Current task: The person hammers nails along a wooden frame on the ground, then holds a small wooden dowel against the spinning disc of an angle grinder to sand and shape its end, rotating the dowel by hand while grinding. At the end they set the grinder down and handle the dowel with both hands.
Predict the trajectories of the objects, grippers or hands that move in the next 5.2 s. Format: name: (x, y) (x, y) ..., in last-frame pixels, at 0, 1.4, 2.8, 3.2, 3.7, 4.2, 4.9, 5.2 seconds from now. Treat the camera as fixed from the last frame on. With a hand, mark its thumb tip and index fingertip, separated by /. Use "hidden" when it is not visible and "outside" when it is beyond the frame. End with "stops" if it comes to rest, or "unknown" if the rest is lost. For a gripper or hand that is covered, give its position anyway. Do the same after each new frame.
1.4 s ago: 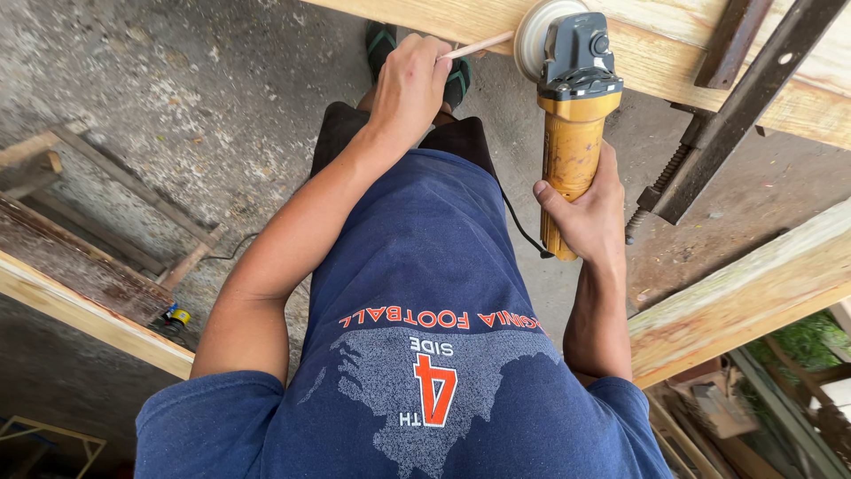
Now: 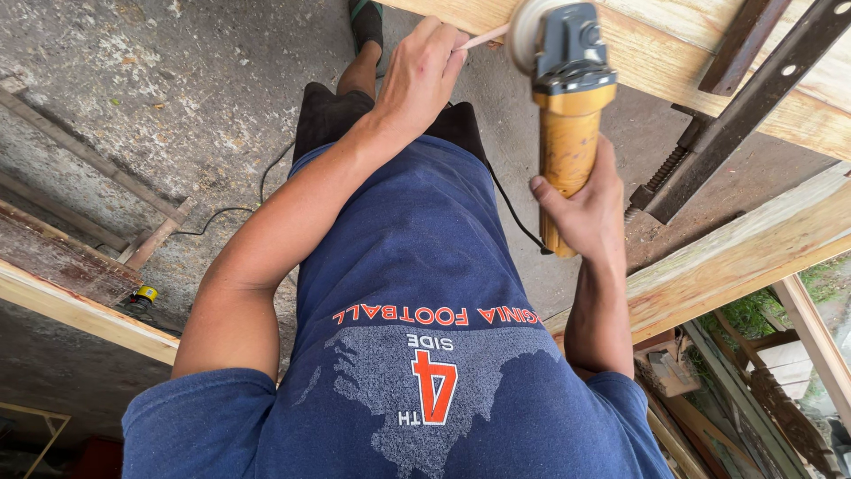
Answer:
yellow angle grinder: (569, 122) (598, 114) (595, 121) (548, 124) (548, 128) (577, 125) (583, 122) (555, 124)
right hand: (535, 180)/(579, 132) (552, 172)/(599, 126) (553, 177)/(599, 132) (524, 184)/(567, 130) (525, 187)/(566, 135) (537, 182)/(584, 135) (539, 179)/(586, 132) (528, 183)/(570, 131)

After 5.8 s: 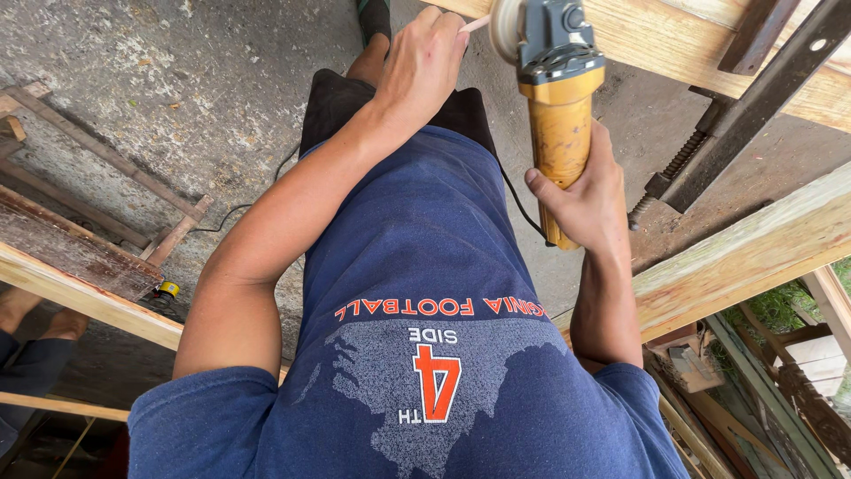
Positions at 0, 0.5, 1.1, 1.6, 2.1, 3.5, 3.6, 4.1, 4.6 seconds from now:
yellow angle grinder: (560, 112) (556, 112) (560, 110) (610, 112) (587, 116) (602, 104) (601, 108) (585, 106) (550, 119)
thin wooden dowel: (476, 24) (475, 23) (478, 22) (479, 14) (486, 12) (497, 14) (499, 15) (489, 18) (468, 32)
right hand: (534, 173)/(578, 121) (531, 174)/(576, 119) (534, 170)/(580, 115) (563, 171)/(608, 128) (542, 172)/(583, 129) (554, 165)/(600, 119) (553, 168)/(598, 121) (545, 168)/(587, 122) (527, 178)/(568, 123)

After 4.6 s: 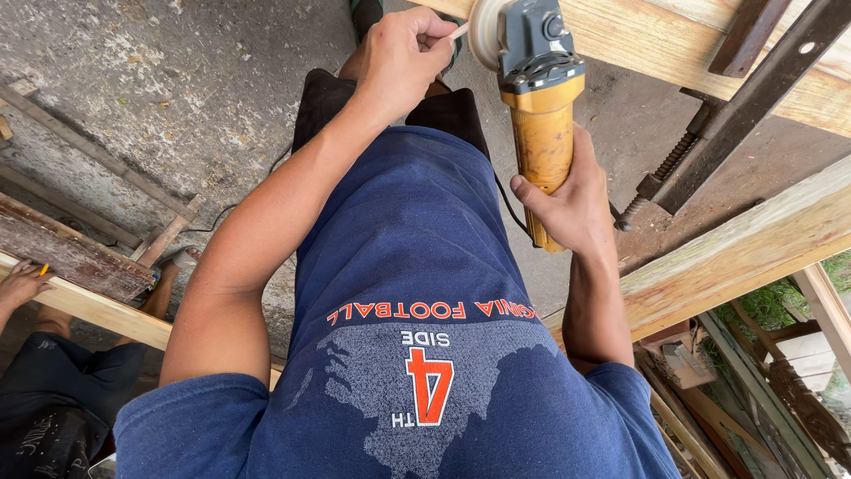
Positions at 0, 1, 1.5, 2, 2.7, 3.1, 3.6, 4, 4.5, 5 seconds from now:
yellow angle grinder: (543, 120) (586, 114) (589, 116) (591, 115) (592, 119) (569, 121) (549, 124) (558, 123) (587, 118) (597, 111)
thin wooden dowel: (460, 32) (486, 19) (490, 20) (489, 22) (488, 24) (478, 28) (463, 36) (470, 36) (471, 32) (465, 30)
left hand: (450, 41)/(454, 30) (449, 41)/(456, 22) (447, 45)/(455, 26) (447, 42)/(457, 27) (449, 42)/(451, 31) (451, 41)/(448, 36) (444, 47)/(446, 35) (447, 53)/(451, 42) (447, 52)/(451, 49) (443, 48)/(447, 42)
right hand: (520, 179)/(560, 124) (544, 175)/(586, 130) (542, 176)/(585, 131) (545, 176)/(586, 132) (544, 177)/(588, 134) (533, 179)/(574, 132) (523, 184)/(562, 134) (526, 182)/(567, 133) (542, 174)/(589, 127) (551, 167)/(595, 122)

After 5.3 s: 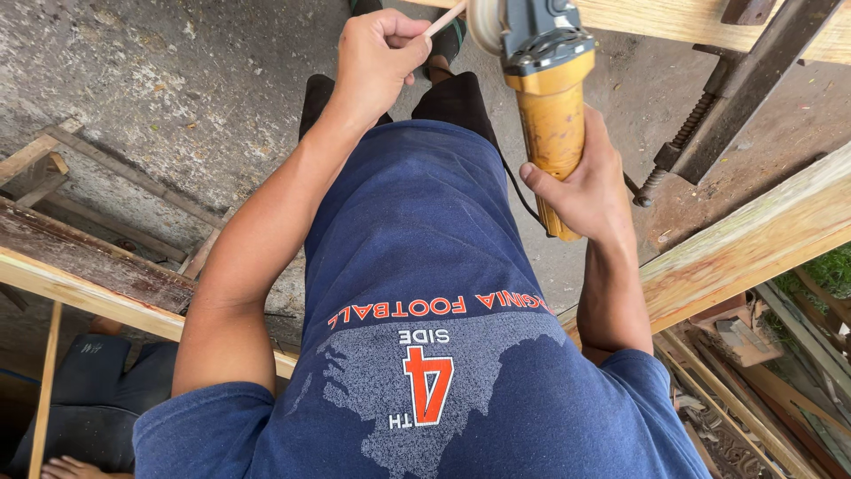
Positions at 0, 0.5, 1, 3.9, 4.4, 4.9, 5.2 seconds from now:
yellow angle grinder: (549, 101) (563, 95) (586, 83) (615, 100) (575, 94) (541, 95) (578, 83)
thin wooden dowel: (447, 19) (449, 16) (447, 13) hidden outside (450, 10) (463, 0)
right hand: (528, 168)/(566, 108) (533, 161)/(573, 107) (544, 149)/(590, 93) (565, 162)/(606, 123) (539, 161)/(581, 111) (521, 163)/(559, 103) (537, 151)/(579, 95)

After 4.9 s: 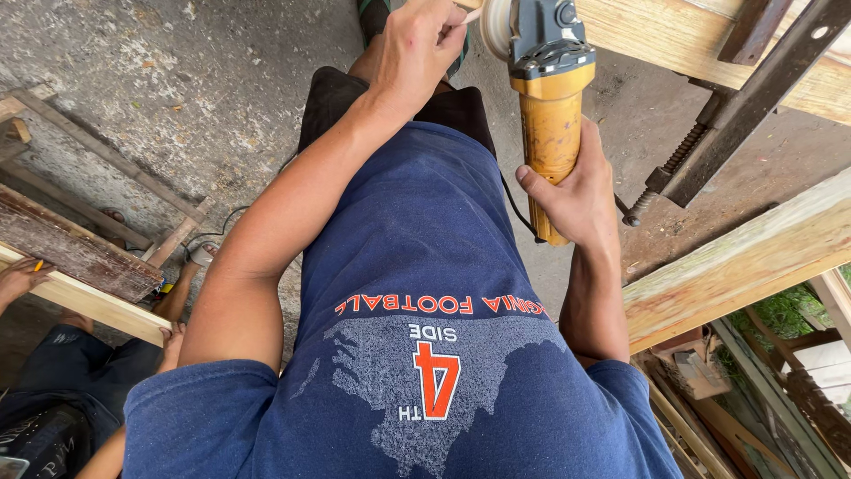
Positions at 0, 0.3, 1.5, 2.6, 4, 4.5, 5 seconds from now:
yellow angle grinder: (551, 106) (586, 98) (584, 101) (594, 98) (749, 36) (779, 15) outside
thin wooden dowel: (472, 16) (485, 9) (471, 13) (460, 15) (695, 113) (718, 51) outside
left hand: (464, 22)/(457, 21) (458, 23)/(455, 17) (449, 24)/(448, 19) (442, 25)/(444, 27) (587, 189)/(677, 144) (621, 175)/(684, 94) (633, 98)/(654, 9)
right hand: (526, 170)/(567, 116) (542, 160)/(586, 111) (541, 162)/(585, 111) (545, 156)/(592, 106) (662, 73)/(669, 54) (721, 28)/(717, 3) outside

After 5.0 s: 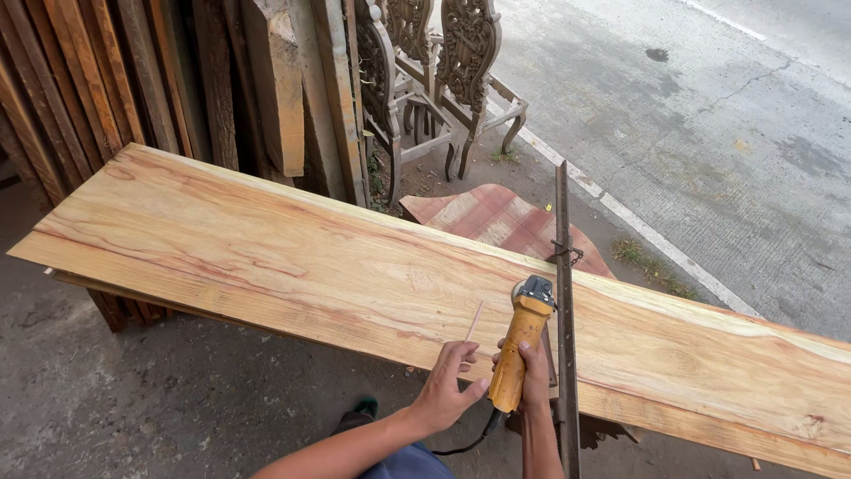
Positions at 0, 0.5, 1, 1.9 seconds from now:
yellow angle grinder: (523, 337) (508, 297) (504, 292) (514, 300)
thin wooden dowel: (473, 323) (387, 323) (404, 307) (488, 382)
left hand: (483, 382)/(474, 345) (377, 344)/(382, 345) (389, 329)/(395, 327) (459, 394)/(470, 392)
right hand: (523, 341)/(516, 327) (496, 325)/(513, 287) (485, 327)/(512, 293) outside

